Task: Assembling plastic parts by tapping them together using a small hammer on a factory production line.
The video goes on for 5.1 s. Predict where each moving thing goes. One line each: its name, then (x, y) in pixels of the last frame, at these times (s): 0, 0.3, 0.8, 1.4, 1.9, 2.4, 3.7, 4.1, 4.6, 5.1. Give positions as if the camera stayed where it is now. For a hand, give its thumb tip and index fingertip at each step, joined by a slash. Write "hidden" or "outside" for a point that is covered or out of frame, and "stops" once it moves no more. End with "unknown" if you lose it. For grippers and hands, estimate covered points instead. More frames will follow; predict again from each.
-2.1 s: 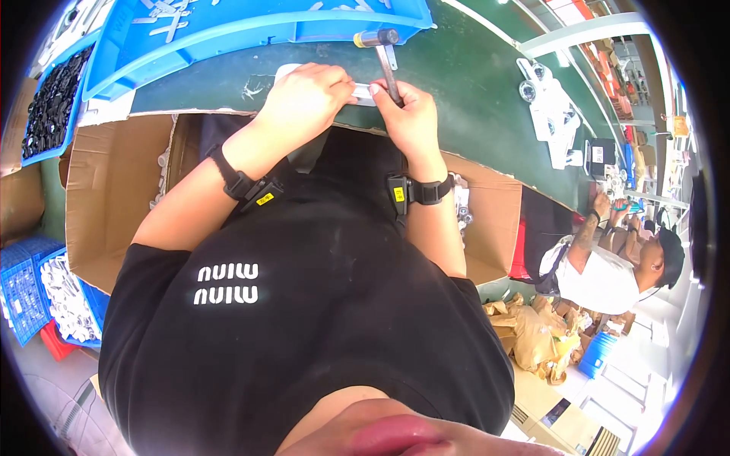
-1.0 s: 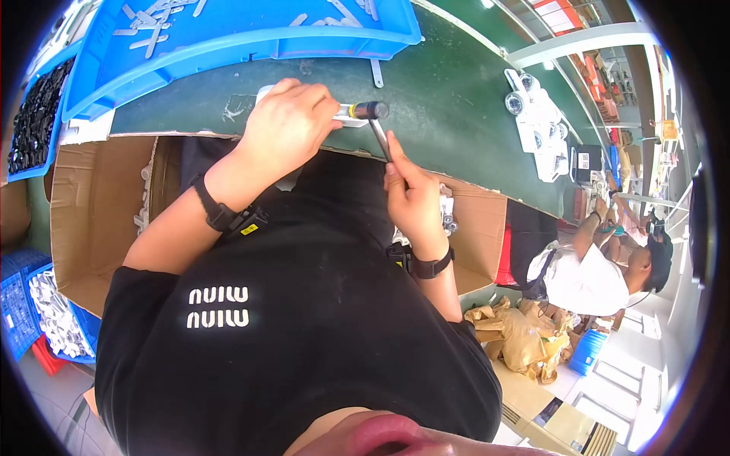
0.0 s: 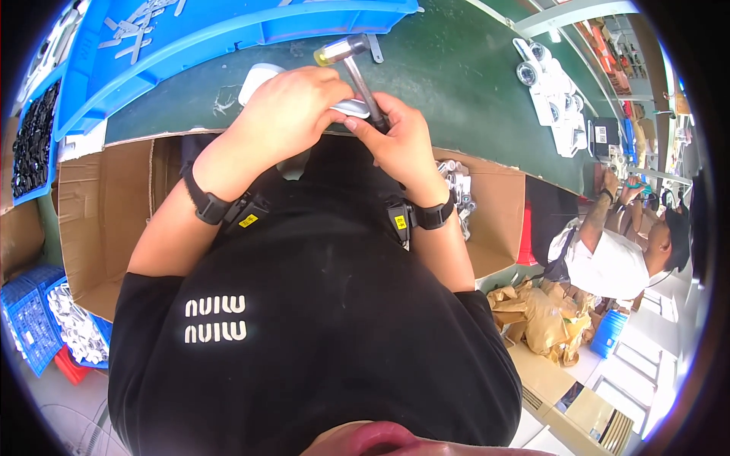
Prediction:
small hammer with yellow and black tips: (359, 80) (363, 82) (361, 78) (373, 73) (368, 78) (358, 79) (367, 73) (372, 88) (378, 103) (381, 109)
white plastic housing with round head: (310, 98) (309, 97) (315, 94) (315, 93) (309, 90) (302, 98) (316, 98) (304, 99) (345, 103) (353, 108)
left hand: (334, 115)/(341, 96) (331, 114)/(333, 98) (328, 110)/(330, 93) (341, 104)/(338, 94) (339, 98)/(341, 90) (324, 101)/(324, 96) (310, 119)/(312, 106) (344, 113)/(353, 99) (347, 109)/(351, 100) (348, 112)/(358, 105)
right hand: (349, 123)/(356, 104) (351, 123)/(354, 108) (348, 117)/(351, 103) (358, 110)/(361, 100) (355, 111)/(358, 100) (347, 119)/(348, 100) (351, 116)/(349, 96) stops

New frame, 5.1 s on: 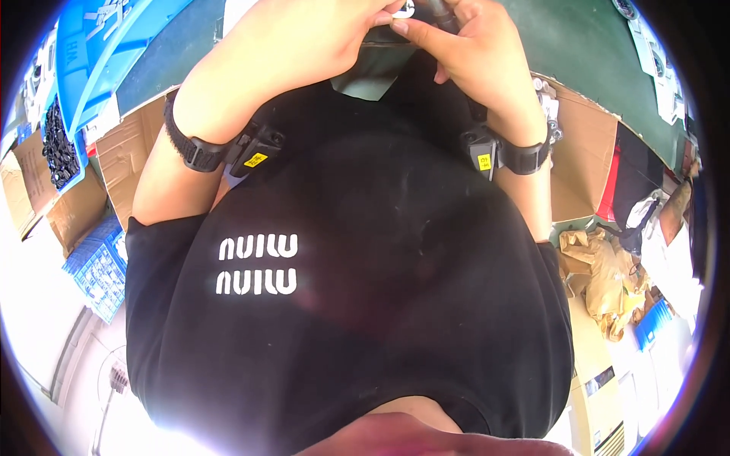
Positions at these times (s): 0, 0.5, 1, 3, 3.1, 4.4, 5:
small hammer with yellow and black tips: (439, 9) hidden hidden hidden hidden (486, 18) (503, 36)
white plastic housing with round head: (394, 9) (373, 11) (392, 14) hidden hidden hidden (326, 17)
left hand: (385, 15)/(397, 4) (381, 14)/(390, 3) (384, 8)/(392, 5) (378, 9)/(376, 2) (386, 11)/(386, 2) (362, 5)/outside (409, 4)/outside
right hand: (399, 17)/outside (399, 18)/outside (398, 18)/outside (407, 21)/(409, 4) (407, 21)/(411, 5) (483, 27)/outside (499, 78)/(503, 31)

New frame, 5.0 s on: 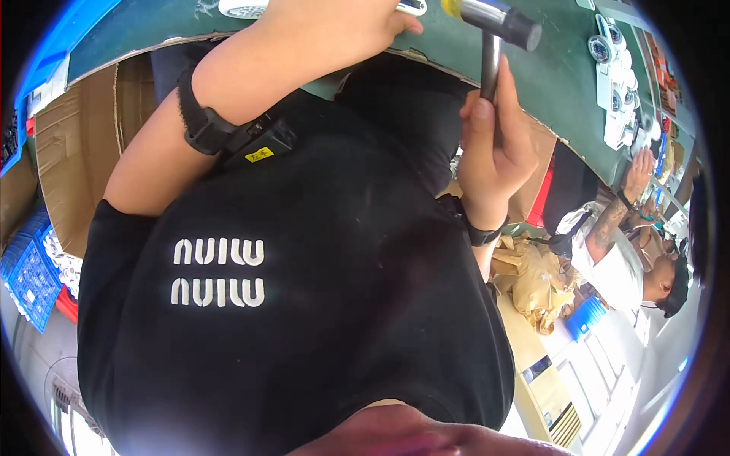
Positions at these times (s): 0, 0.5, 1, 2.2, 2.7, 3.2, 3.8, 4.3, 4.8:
small hammer with yellow and black tips: (490, 63) (470, 58) (466, 43) (462, 48) (509, 51) outside (508, 26) (528, 21) outside
left hand: (413, 14)/outside (412, 16)/outside (413, 15)/outside (413, 15)/outside (393, 18)/outside unknown
right hand: (475, 98)/(491, 59) (453, 86)/(469, 47) (453, 83)/(471, 44) (452, 85)/(473, 45) (482, 68)/(490, 48) (470, 13)/(460, 10) (473, 31)/(467, 21) (487, 22)/(477, 2) outside

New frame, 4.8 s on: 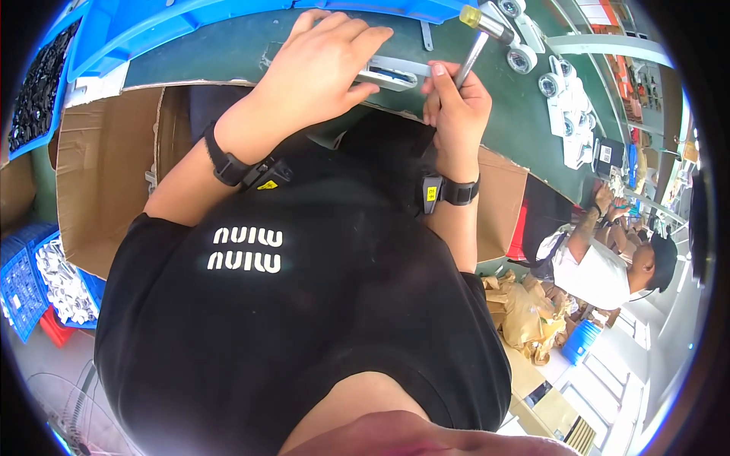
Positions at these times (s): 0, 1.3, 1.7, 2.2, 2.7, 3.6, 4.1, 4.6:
small hammer with yellow and black tips: (471, 57) (430, 56) (427, 67) (456, 73) (471, 107) (440, 103) (464, 85) (390, 59)
white plastic housing with round head: (356, 71) (367, 73) (343, 65) (357, 70) (354, 69) (365, 64) (370, 50) (366, 47)
gray plastic cover strip: (399, 66) (388, 71) (396, 76) (403, 77) (402, 77) (363, 63) (350, 49) (339, 47)
left hand: (369, 76)/(389, 38) (377, 71)/(370, 64) (402, 85)/(399, 77) (401, 84)/(387, 79) (398, 84)/(384, 79) (347, 91)/(362, 75) (336, 56)/(341, 18) (337, 56)/(333, 16)
right hand: (437, 66)/(429, 65) (404, 70)/(400, 72) (403, 70)/(400, 75) (438, 90)/(434, 69) (452, 137)/(465, 107) (433, 128)/(444, 96) (432, 100)/(444, 71) (403, 87)/(399, 54)

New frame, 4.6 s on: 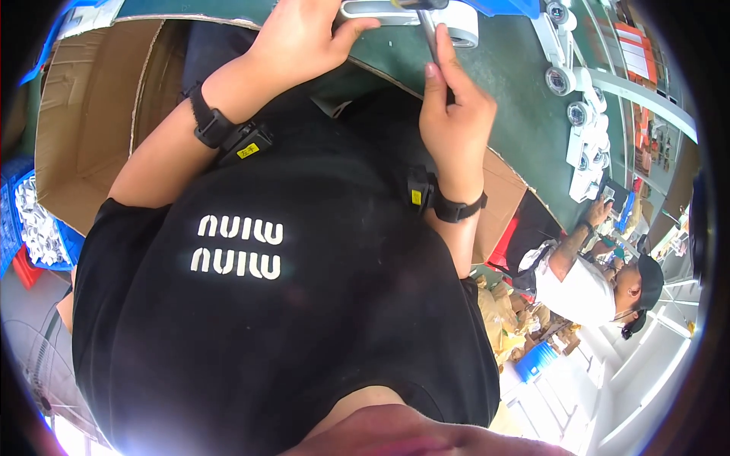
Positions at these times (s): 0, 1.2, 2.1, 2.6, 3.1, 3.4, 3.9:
small hammer with yellow and black tips: (431, 36) (550, 86) (546, 88) (469, 49) (499, 48) (503, 55) (504, 61)
white plastic housing with round head: (408, 15) (413, 12) (407, 4) (393, 1) (414, 8) outside (396, 15)
gray plastic cover strip: (376, 7) (398, 7) (397, 6) (390, 6) (391, 12) hidden hidden
left hand: (370, 17)/outside (385, 22)/(384, 4) (379, 21)/(379, 4) (385, 17)/(383, 0) (371, 22)/outside outside (415, 56)/(441, 24)
right hand: (437, 71)/(443, 33) (497, 89)/(527, 64) (486, 80)/(514, 48) (463, 82)/(474, 47) (478, 72)/(492, 36) (488, 78)/(502, 41) (488, 82)/(503, 47)

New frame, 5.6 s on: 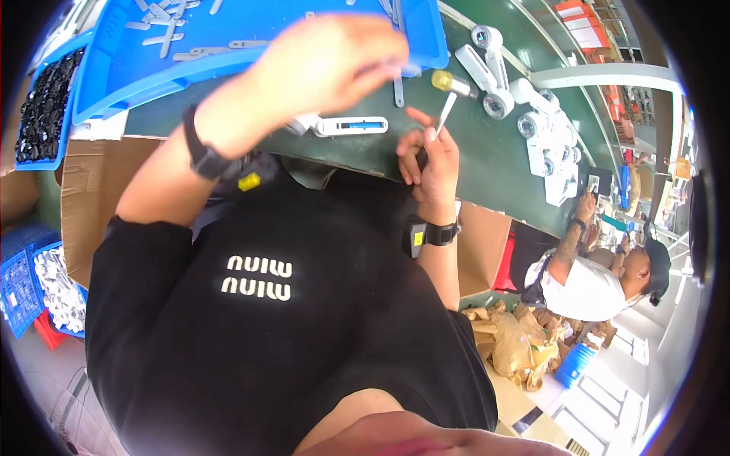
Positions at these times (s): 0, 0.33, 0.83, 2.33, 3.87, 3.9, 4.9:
small hammer with yellow and black tips: (443, 114) (425, 99) (420, 105) (406, 107) (399, 114) (399, 114) (452, 148)
white plastic housing with round head: (331, 125) (329, 126) (327, 127) (329, 139) (362, 148) (363, 150) (365, 138)
gray plastic cover strip: (394, 68) (361, 131) (357, 121) (357, 124) (371, 125) (372, 127) (377, 127)
left hand: (391, 79)/(387, 66) (358, 137)/(359, 121) (341, 133)/(347, 94) (344, 133)/(343, 122) (358, 140)/(361, 126) (363, 143)/(366, 129) (370, 137)/(358, 132)
right hand: (426, 127)/(410, 110) (392, 114)/(386, 107) (388, 116)/(388, 112) (382, 122)/(391, 118) (381, 116)/(380, 116) (381, 116)/(380, 116) (439, 170)/(452, 144)

